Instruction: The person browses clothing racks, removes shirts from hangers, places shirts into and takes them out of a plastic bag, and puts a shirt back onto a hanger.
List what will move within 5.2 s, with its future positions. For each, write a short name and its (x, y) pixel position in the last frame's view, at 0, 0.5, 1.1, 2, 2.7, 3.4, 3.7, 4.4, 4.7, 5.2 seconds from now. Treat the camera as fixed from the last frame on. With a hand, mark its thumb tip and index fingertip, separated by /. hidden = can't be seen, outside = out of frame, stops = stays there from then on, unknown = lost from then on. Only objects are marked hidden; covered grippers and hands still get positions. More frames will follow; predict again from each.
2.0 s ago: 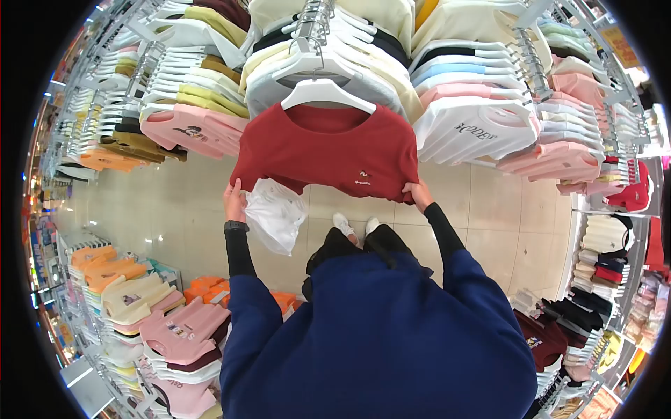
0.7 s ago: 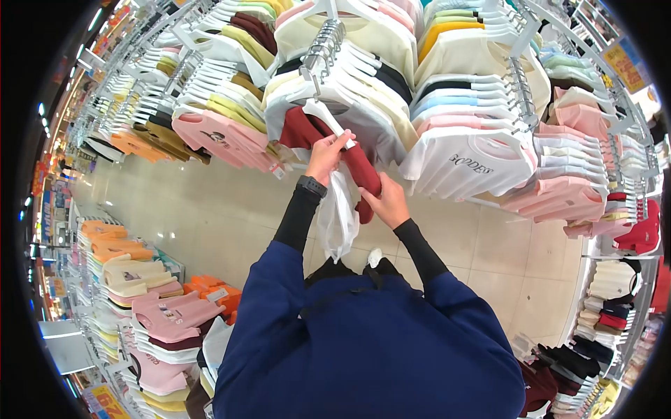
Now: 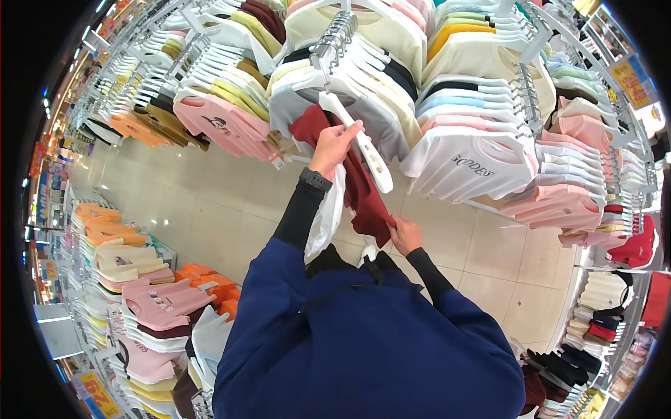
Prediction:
dark red shirt: (362, 194) (359, 181) (394, 242) (383, 207) (331, 194) (229, 234) (193, 245) (169, 228) (157, 203) (140, 193)
white plastic hanger: (335, 107) (338, 105) (319, 118) (322, 89) (322, 89) hidden hidden hidden hidden hidden
white plastic bag: (327, 218) (342, 221) (370, 205) (333, 217) (277, 263) (225, 208) (209, 233) (185, 275) (155, 244) (130, 197)
left hand: (359, 121)/(364, 132) (359, 121)/(367, 133) (355, 127)/(362, 134) (350, 169)/(351, 151) (267, 225)/(265, 221) (181, 228)/(189, 226) (156, 255)/(165, 255) (160, 225)/(168, 217) (155, 204)/(162, 201) (135, 206)/(134, 207)
right hand: (389, 224)/(390, 219) (370, 186)/(373, 180) (402, 223)/(403, 220) (406, 172)/(385, 183) (356, 140)/(332, 146) (283, 213)/(277, 209) (224, 185)/(225, 190) (168, 231)/(163, 228) (160, 215)/(154, 210) (140, 182)/(134, 178)

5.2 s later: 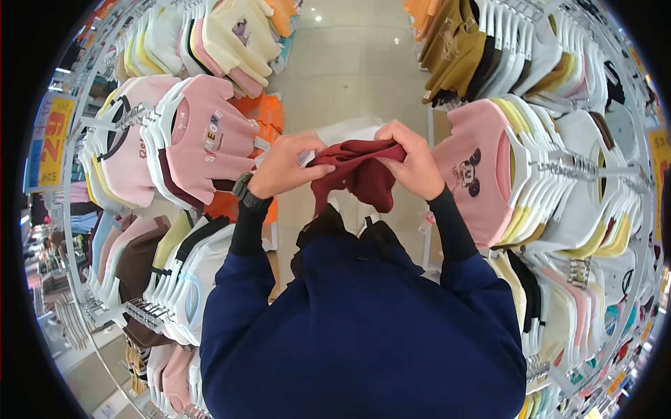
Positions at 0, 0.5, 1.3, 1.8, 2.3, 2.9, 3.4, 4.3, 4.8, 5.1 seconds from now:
dark red shirt: (356, 171) (351, 77) outside outside outside outside outside outside outside outside
white plastic bag: (341, 133) (306, 100) (280, 12) outside outside outside outside outside outside outside
left hand: (329, 166)/(325, 154) (324, 64)/(323, 59) outside outside outside outside outside outside outside outside
right hand: (379, 156)/(382, 142) (378, 77)/(384, 66) outside outside outside outside outside outside outside outside

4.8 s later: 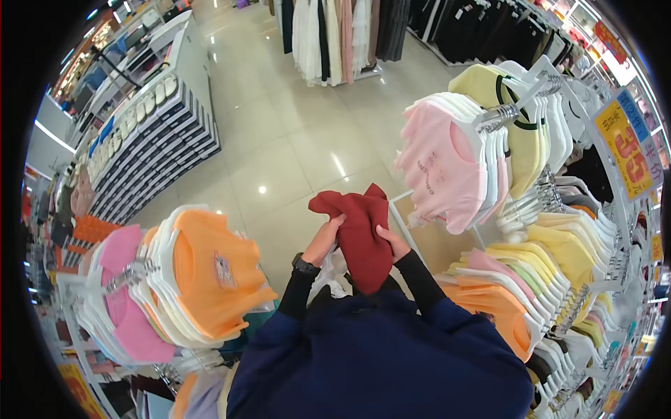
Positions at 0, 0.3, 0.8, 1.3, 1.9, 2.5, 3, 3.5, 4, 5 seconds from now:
dark red shirt: (360, 233) (359, 187) (378, 126) (344, 73) (329, 75) (384, 56) (405, 61) (440, 53) (483, 62) (544, 88)
white plastic bag: (331, 274) (319, 224) (330, 100) (318, 46) (333, 29) (406, 38) (425, 43) (445, 41) (488, 54) (544, 88)
left hand: (342, 213)/(354, 220) (350, 176)/(348, 177) (327, 84)/(332, 79) (321, 47)/(325, 44) (349, 35)/(355, 33) (395, 22)/(402, 22) (429, 23)/(433, 26) (459, 27)/(460, 30) (500, 48)/(501, 52) (550, 92)/(550, 95)
right hand: (374, 227)/(361, 221) (368, 188)/(359, 178) (390, 126)/(377, 125) (350, 80)/(354, 70) (329, 62)/(336, 56) (397, 57)/(398, 60) (411, 55)/(414, 60) (433, 50)/(440, 56) (477, 61)/(480, 65) (547, 93)/(548, 96)

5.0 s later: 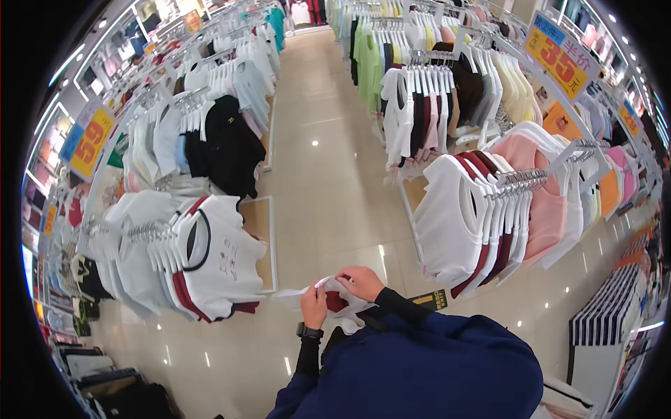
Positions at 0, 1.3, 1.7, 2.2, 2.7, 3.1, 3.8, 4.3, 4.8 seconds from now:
dark red shirt: (335, 302) (328, 132) hidden hidden hidden hidden hidden hidden hidden
white plastic bag: (333, 301) (325, 132) (318, 100) (354, 90) (369, 74) (360, 71) (357, 63) (364, 74) (368, 74)
left hand: (322, 285)/(323, 280) (314, 114)/(320, 117) (322, 93)/(320, 98) (362, 74)/(356, 76) (395, 60)/(398, 59) (388, 60)/(389, 61) (396, 64)/(397, 65) (401, 64)/(402, 62) (402, 63)/(403, 66)
right hand: (341, 283)/(341, 277) (349, 133)/(352, 134) (402, 100)/(410, 94) (397, 101)/(405, 92) (402, 103)/(409, 95) (396, 96)/(408, 89) (406, 82)/(415, 86) (416, 86)/(421, 87) (414, 86)/(424, 89)

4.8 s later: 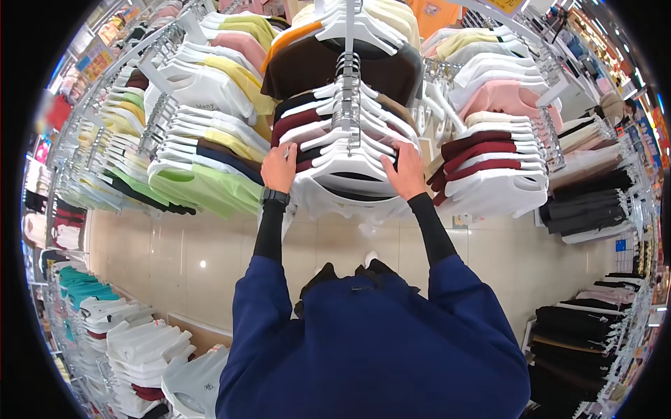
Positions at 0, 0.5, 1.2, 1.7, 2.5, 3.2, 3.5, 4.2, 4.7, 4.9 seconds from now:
white plastic bag: (287, 218) (289, 215) (266, 211) (259, 210) (260, 211) (254, 231) (240, 224) (200, 224) (165, 210) (153, 199)
left hand: (295, 145)/(291, 146) (303, 130)/(295, 128) (301, 129)/(291, 117) (303, 135)/(299, 115) (300, 138)/(297, 127) (241, 171)/(250, 172) (219, 194)/(228, 196) (162, 220)/(176, 224) (139, 196)/(146, 199) (136, 177)/(140, 175)
right hand: (384, 159)/(396, 146) (381, 142)/(388, 125) (381, 139)/(387, 124) (381, 140)/(387, 126) (380, 137)/(387, 124) (351, 183)/(350, 176) (276, 196)/(271, 194) (230, 181)/(226, 180) (204, 168)/(203, 160) (193, 161)/(193, 156)

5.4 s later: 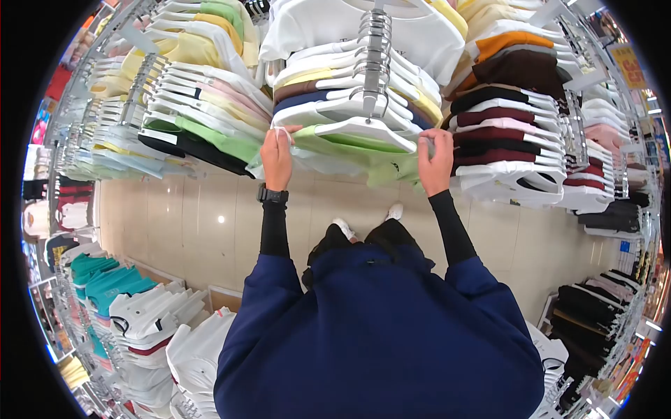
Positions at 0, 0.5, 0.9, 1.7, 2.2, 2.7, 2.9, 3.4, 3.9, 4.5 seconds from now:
white plastic bag: (320, 164) (321, 194) (312, 190) (329, 180) (363, 210) (370, 207) (337, 191) (348, 195) (349, 216) (346, 221)
light green shirt: (356, 150) (360, 158) (358, 163) (347, 152) (331, 163) (331, 160) (330, 160) (333, 161) (325, 164) (347, 172)
white plastic hanger: (367, 126) (366, 135) (365, 140) (362, 129) (357, 141) (353, 140) (351, 139) (354, 138) (365, 145) (371, 139)
left hand: (280, 130)/(294, 133) (276, 149)/(292, 147) (271, 157)/(285, 163) (272, 162)/(291, 171) (360, 177)/(377, 182) (374, 161)/(395, 164) (372, 160)/(391, 161) (384, 156)/(393, 147) (395, 166)/(405, 156) (404, 165)/(415, 153)
right hand: (423, 141)/(424, 136) (420, 162)/(419, 154) (409, 175)/(415, 163) (408, 167)/(408, 146) (395, 192)/(397, 180) (409, 188)/(413, 194) (408, 197)/(418, 197) (431, 208)/(437, 207) (404, 185)/(409, 183) (397, 183)/(399, 180)

